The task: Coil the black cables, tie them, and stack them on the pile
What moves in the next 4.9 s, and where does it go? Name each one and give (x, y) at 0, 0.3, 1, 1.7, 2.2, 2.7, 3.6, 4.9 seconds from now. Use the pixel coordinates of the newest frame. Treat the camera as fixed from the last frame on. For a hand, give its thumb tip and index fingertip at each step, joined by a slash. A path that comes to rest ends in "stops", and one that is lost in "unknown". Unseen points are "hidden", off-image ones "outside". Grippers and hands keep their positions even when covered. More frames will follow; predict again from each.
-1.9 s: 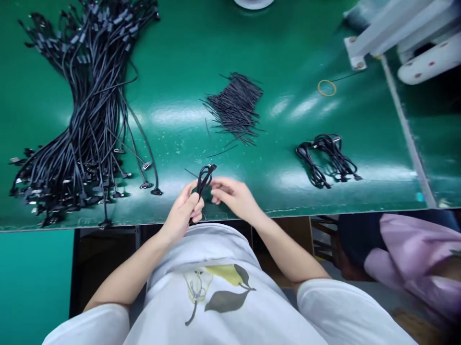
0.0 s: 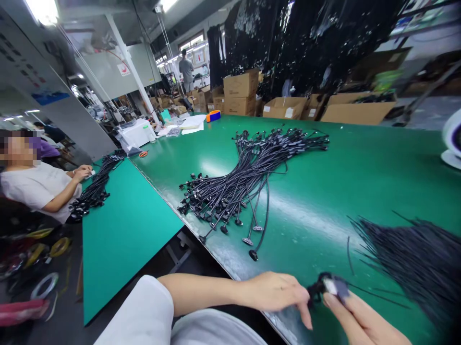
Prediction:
black cable: (326, 287) (314, 291) (301, 278) hidden hidden hidden hidden hidden
black cable: hidden hidden hidden hidden hidden hidden (237, 219) (229, 173)
black twist tie: hidden (316, 298) (300, 285) hidden hidden hidden hidden hidden
left hand: (312, 286)/(306, 325) (318, 296)/(327, 305) (318, 287)/(313, 282) (267, 257)/(268, 243) (267, 255)/(265, 244) (256, 235)/(258, 227) (218, 226)/(229, 221) (160, 181)/(170, 178)

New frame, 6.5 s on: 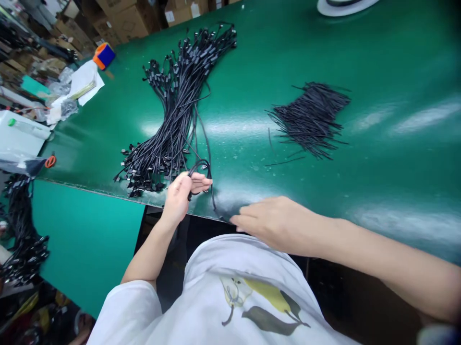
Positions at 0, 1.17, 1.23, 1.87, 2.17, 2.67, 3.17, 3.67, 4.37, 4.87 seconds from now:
black cable: (202, 179) (225, 183) (226, 186) (211, 173) (212, 181) (205, 178) (225, 186) (231, 202) (248, 220) (253, 205)
left hand: (187, 175)/(199, 178) (203, 178)/(210, 189) (206, 181)/(211, 191) (182, 183)/(197, 187) (177, 189)/(191, 198) (192, 179)/(201, 180) (220, 191)/(218, 203) (244, 216)/(233, 218) (247, 218)/(257, 242) (258, 217)/(256, 224)
right hand: (244, 216)/(244, 219) (233, 167)/(232, 178) (233, 172)/(233, 181) (259, 176)/(248, 171) (253, 177)/(243, 173) (246, 217)/(240, 217) (241, 171)/(235, 185) (240, 184)/(232, 192) (260, 176)/(240, 202) (256, 164)/(248, 175)

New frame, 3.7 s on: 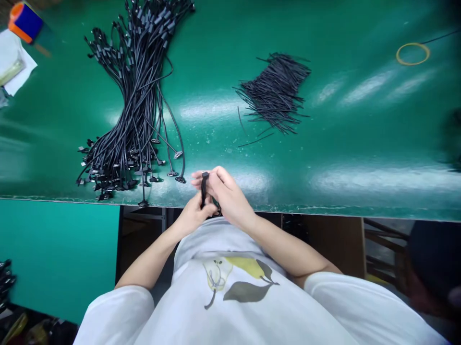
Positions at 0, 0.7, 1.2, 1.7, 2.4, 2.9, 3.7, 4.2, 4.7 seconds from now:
black cable: (205, 190) (221, 206) (225, 190) (243, 199) (230, 173) (225, 160) (220, 175) (213, 171) (222, 164)
black twist tie: hidden hidden hidden hidden (289, 74) (218, 163) hidden hidden (220, 169)
left hand: (219, 202)/(210, 205) (220, 205)/(233, 224) (231, 201)/(231, 207) (245, 197)/(245, 209) (232, 177)/(230, 188) (229, 169)/(230, 162) (221, 181)/(222, 180) (214, 177)/(222, 171) (214, 185)/(227, 183)
right hand: (209, 171)/(205, 180) (226, 160)/(212, 189) (224, 147)/(217, 160) (246, 161)/(247, 160) (297, 68)/(295, 70) (232, 163)/(231, 168) unknown

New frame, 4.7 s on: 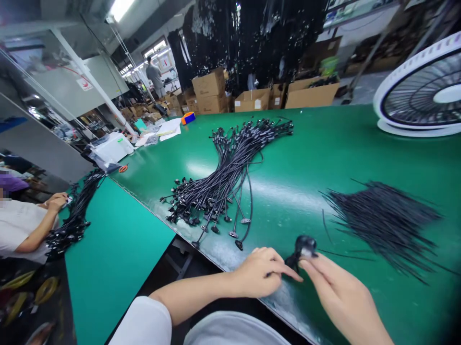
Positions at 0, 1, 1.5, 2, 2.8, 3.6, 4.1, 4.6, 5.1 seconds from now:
black cable: hidden hidden hidden (235, 208) (312, 173) (310, 190) (332, 217) (309, 269) (280, 226)
left hand: (279, 272)/(298, 281) (302, 302)/(308, 265) (237, 204)/(234, 193) (233, 206)/(239, 206) (192, 210)/(195, 217) (255, 234)/(261, 246) (246, 232)/(248, 243) (272, 263)/(279, 281) (229, 210)/(238, 217)
right hand: (302, 262)/(297, 266) (305, 274)/(300, 269) unknown

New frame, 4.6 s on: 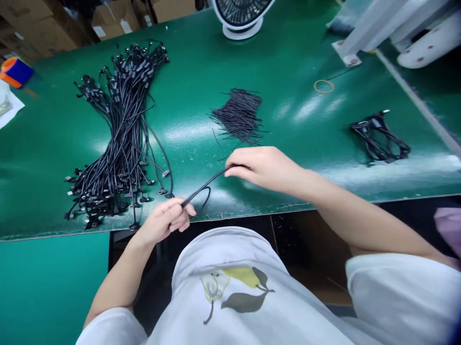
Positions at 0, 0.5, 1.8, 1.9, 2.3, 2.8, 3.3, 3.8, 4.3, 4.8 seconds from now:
black cable: (206, 186) (180, 166) (196, 184) (192, 181) (200, 193) (211, 206) (206, 203) (209, 207) (213, 217) (210, 226)
left hand: (179, 203)/(191, 211) (129, 182)/(140, 183) (188, 193)/(197, 195) (184, 188)/(193, 194) (213, 205)/(205, 197) (223, 213)/(224, 222) (219, 212)/(217, 220) (205, 198)/(217, 217) (217, 207)/(221, 222) (220, 213)/(223, 226)
right hand: (226, 174)/(227, 174) (257, 160)/(249, 154) (199, 183)/(201, 177) (203, 173)/(204, 178) (203, 179)/(202, 188) (199, 179)/(197, 180) (205, 201)/(194, 186) (221, 191)/(210, 198) (221, 208)/(222, 208) (223, 209)/(226, 210)

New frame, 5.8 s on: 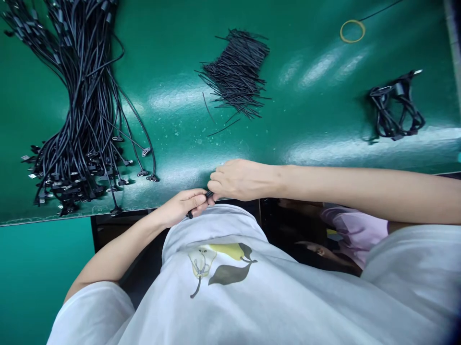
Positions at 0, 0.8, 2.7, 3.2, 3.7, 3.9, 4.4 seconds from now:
black cable: (204, 199) (179, 160) (191, 167) (184, 168) (183, 150) (222, 121) (375, 93)
black twist tie: hidden (264, 81) (188, 158) (188, 169) hidden hidden hidden
left hand: (209, 195)/(211, 204) (181, 165)/(187, 167) (179, 163)/(195, 162) (194, 194)/(203, 185) (195, 175)/(190, 160) (197, 186)/(195, 166) (199, 157)/(204, 147)
right hand: (212, 195)/(219, 189) (268, 85)/(265, 88) unknown

